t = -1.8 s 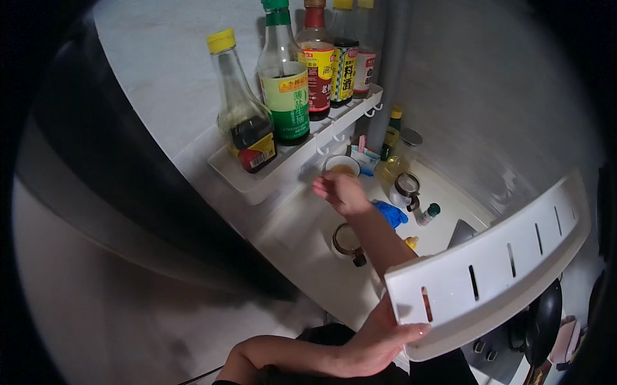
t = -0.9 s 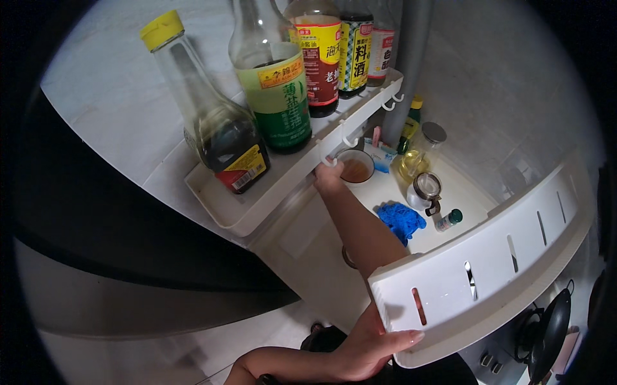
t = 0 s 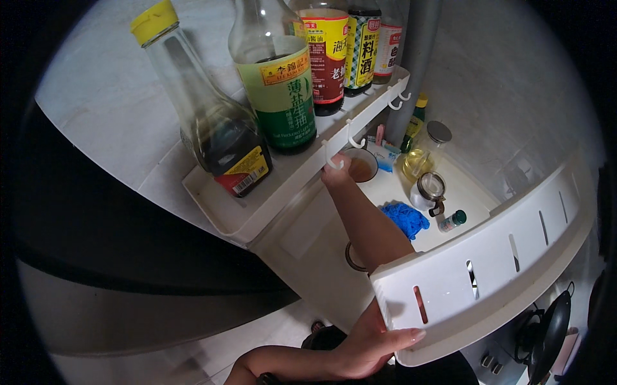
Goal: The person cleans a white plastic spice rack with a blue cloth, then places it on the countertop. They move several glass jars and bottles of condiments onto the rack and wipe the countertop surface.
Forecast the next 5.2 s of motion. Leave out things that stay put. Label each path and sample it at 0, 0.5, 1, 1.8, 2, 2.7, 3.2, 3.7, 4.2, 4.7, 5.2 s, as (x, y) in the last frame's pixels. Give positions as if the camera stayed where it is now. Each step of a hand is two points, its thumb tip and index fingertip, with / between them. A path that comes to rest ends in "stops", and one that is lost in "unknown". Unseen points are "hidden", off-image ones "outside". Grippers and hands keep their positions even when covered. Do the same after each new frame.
white plastic spice rack: (495, 266) (494, 265) (497, 269) (508, 283) (506, 294) (476, 324) (471, 313) (469, 311) (466, 296) (479, 319) (469, 331)
left hand: (419, 332)/(416, 286) (422, 329)/(416, 284) (423, 332)/(417, 284) (438, 339)/(433, 287) (426, 356)/(427, 297) (396, 379)/(399, 323) (386, 377)/(388, 317) (390, 369)/(392, 309) (381, 360)/(384, 309) (397, 368)/(405, 314) (386, 372)/(397, 325)
right hand: (323, 155)/(324, 151) (318, 152)/(324, 140) (322, 149)/(317, 148) (327, 161)/(324, 162) (282, 205)/(278, 207) (279, 207)/(275, 204) (313, 166)/(314, 159) (321, 167)/(320, 163) (327, 156)/(323, 145) (314, 241)/(301, 232) (371, 293)/(352, 290)

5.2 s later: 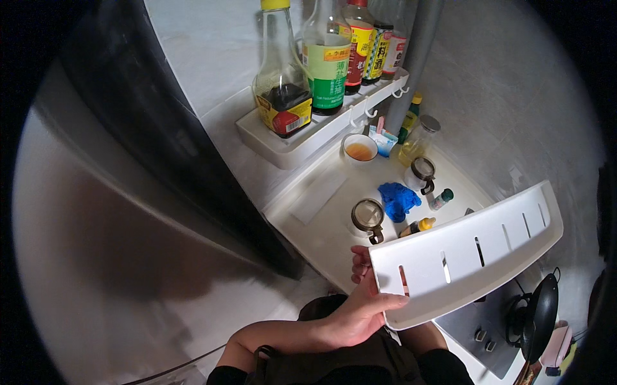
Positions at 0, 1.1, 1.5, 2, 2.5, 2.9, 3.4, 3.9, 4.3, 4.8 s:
white plastic spice rack: (468, 258) (422, 234) (401, 218) (380, 199) (387, 223) (444, 231) (477, 260) (471, 239) (486, 254) (471, 234)
blue cloth: (398, 200) (398, 200) (398, 200) (398, 200) (393, 197) (389, 195) (385, 119) (355, 130) (330, 141) (304, 176)
left hand: (402, 299)/(405, 263) (350, 283)/(355, 251) (311, 280)/(316, 263) (297, 287)/(291, 261) (294, 289)/(301, 267) (355, 293)/(356, 268) (405, 305)/(413, 266) (414, 285)/(417, 255) (428, 290)/(432, 261) (412, 279)/(421, 249)
right hand: (375, 252)/(358, 249) (425, 256)/(416, 251) (470, 259)/(466, 254) (437, 255)/(436, 251) (411, 212)/(404, 199) (401, 193)/(395, 181) (389, 109)/(382, 110) (303, 134)/(314, 127) (332, 128)/(337, 121) (304, 152)/(307, 150)

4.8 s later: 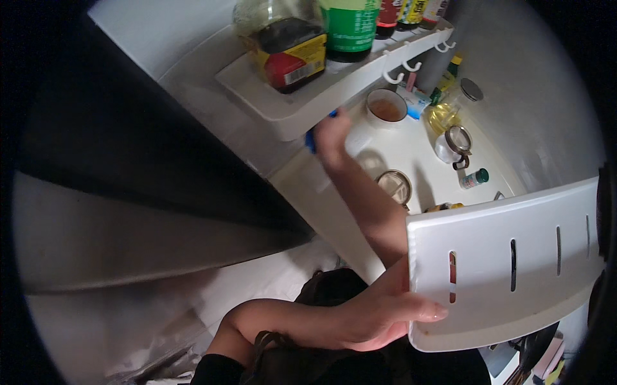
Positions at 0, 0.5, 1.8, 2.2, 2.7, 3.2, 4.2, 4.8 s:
white plastic spice rack: (521, 265) (508, 267) (519, 311) (509, 306) (514, 294) (477, 296) (433, 309) (485, 252)
blue cloth: (316, 135) (363, 101) (258, 171) (290, 143) (339, 115) (327, 215) (306, 219) (279, 157)
left hand: (443, 314)/(456, 259) (424, 313)/(435, 254) (438, 348)/(457, 288) (417, 349)/(441, 286) (416, 337)/(431, 280) (405, 326)/(416, 296) (376, 319)/(358, 291) (395, 292)/(394, 257)
right hand: (316, 108)/(320, 104) (369, 78)/(365, 82) (255, 184)/(265, 169) (296, 121)/(303, 116) (341, 83)/(339, 82) (321, 210)/(316, 197) (311, 227)/(313, 213) (279, 157)/(284, 152)

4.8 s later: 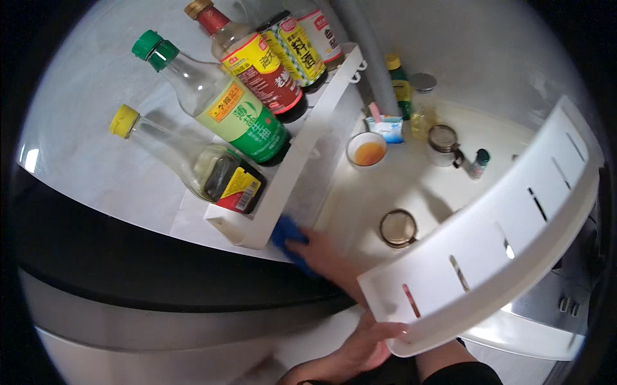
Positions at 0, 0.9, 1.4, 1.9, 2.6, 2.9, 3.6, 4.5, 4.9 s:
white plastic spice rack: (501, 245) (490, 188) (482, 222) (386, 211) (339, 198) (350, 199) (356, 208) (343, 208) (340, 204)
blue cloth: (291, 241) (511, 157) (485, 185) stops
left hand: (405, 327)/(410, 291) (372, 320)/(397, 257) (382, 321)/(390, 267) (336, 309)/(340, 280) (298, 266)/(299, 247) (338, 280)/(315, 260) (344, 286)/(324, 272) (296, 268)/(299, 259) (287, 263)/(298, 252)
right hand: (292, 240)/(298, 232) (504, 174)/(493, 174) (525, 156)/(520, 160) (474, 100)/(459, 112) (392, 123)/(393, 119) (388, 133)/(386, 127) (393, 141)/(391, 139) (382, 124)/(377, 129) (369, 121)/(376, 110)

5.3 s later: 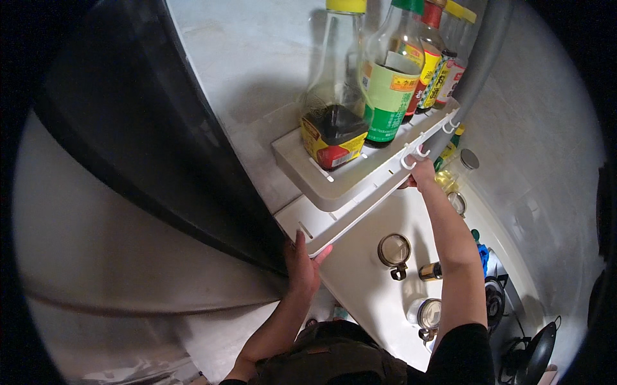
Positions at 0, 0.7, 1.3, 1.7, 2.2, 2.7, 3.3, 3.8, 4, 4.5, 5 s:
white plastic spice rack: (355, 206) (353, 204) (351, 204) (347, 209) (347, 211) (350, 203) (346, 200) (358, 195) (358, 196) (368, 188) (369, 194)
left hand: (299, 231)/(301, 226) (293, 231)/(295, 229) (289, 232)/(283, 226) (289, 240)/(284, 235) (290, 247)/(273, 237) (283, 234)/(272, 228) (280, 233)/(270, 227) (293, 222)/(281, 218) (296, 220)/(284, 217) (310, 211)/(291, 208) (315, 209)/(302, 204)
right hand: (408, 153)/(419, 150) (409, 149)/(410, 158) (406, 152)/(407, 158) (400, 159)/(402, 161) (408, 151)/(406, 154) (407, 147)/(405, 154) (401, 143)/(400, 148) (408, 148)/(408, 149) (412, 149)/(411, 146) (418, 139)/(418, 137) (421, 143)/(418, 142)

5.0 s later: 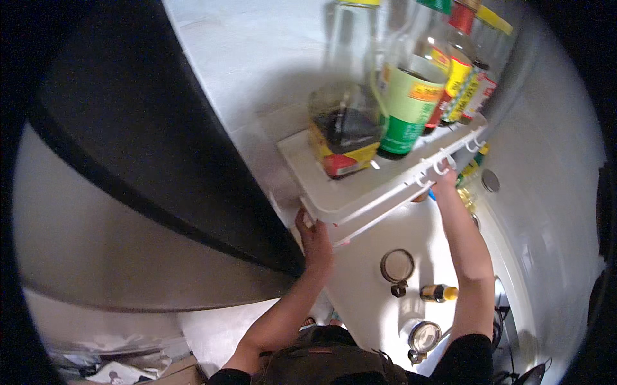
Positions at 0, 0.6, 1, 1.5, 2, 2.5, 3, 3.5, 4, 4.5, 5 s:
white plastic spice rack: (381, 203) (379, 199) (374, 205) (378, 210) (402, 225) (420, 242) (438, 278) (440, 281) (431, 276) (425, 263) (413, 249)
left hand: (321, 213)/(310, 205) (323, 212)/(305, 207) (310, 216)/(297, 214) (330, 247)/(313, 230) (350, 290)/(324, 258) (354, 319)/(348, 293) (369, 366)/(377, 369) (375, 372)/(386, 373) (374, 361)/(381, 366) (351, 338)/(370, 330) (342, 324)/(365, 302)
right hand: (442, 156)/(439, 154) (425, 164)/(423, 163) (427, 158)/(429, 159) (425, 167)/(424, 166) (454, 181)/(445, 177) (467, 189)/(451, 180) (480, 203)/(458, 182) (479, 199)/(460, 178) (470, 207)/(454, 188) (463, 197)/(448, 179) (451, 178)/(441, 168)

